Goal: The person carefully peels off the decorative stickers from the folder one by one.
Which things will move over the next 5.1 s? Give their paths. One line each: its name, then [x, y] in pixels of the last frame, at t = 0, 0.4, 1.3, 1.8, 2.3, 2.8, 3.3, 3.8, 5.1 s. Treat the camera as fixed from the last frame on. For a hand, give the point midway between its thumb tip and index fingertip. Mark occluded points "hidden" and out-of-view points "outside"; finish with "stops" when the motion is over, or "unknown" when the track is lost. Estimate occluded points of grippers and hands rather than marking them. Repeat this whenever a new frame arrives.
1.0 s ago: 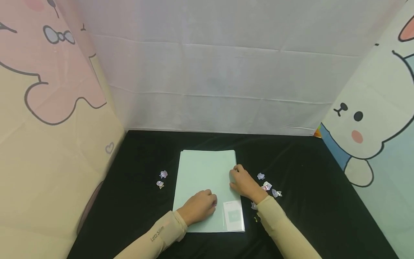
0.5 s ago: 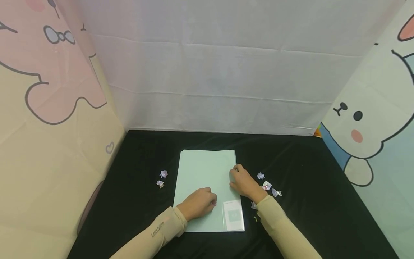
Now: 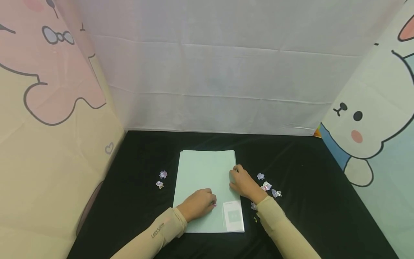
small pink cartoon sticker: [215, 205] [215, 205] [215, 206] [211, 204] [183, 203] [159, 203] stops
left hand: [214, 205] [213, 203] [213, 205] [209, 202] [182, 202] [155, 201] [154, 199] [173, 192] [198, 198]

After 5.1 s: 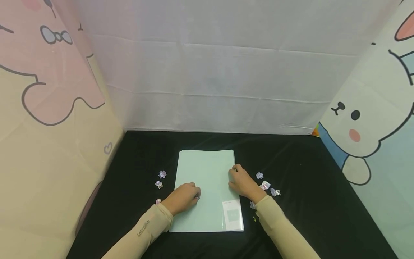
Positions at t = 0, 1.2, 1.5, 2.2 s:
small purple and white cartoon sticker: [197, 197] [194, 198] [184, 198] hidden
left hand: [198, 198] [193, 195] [183, 195] unknown

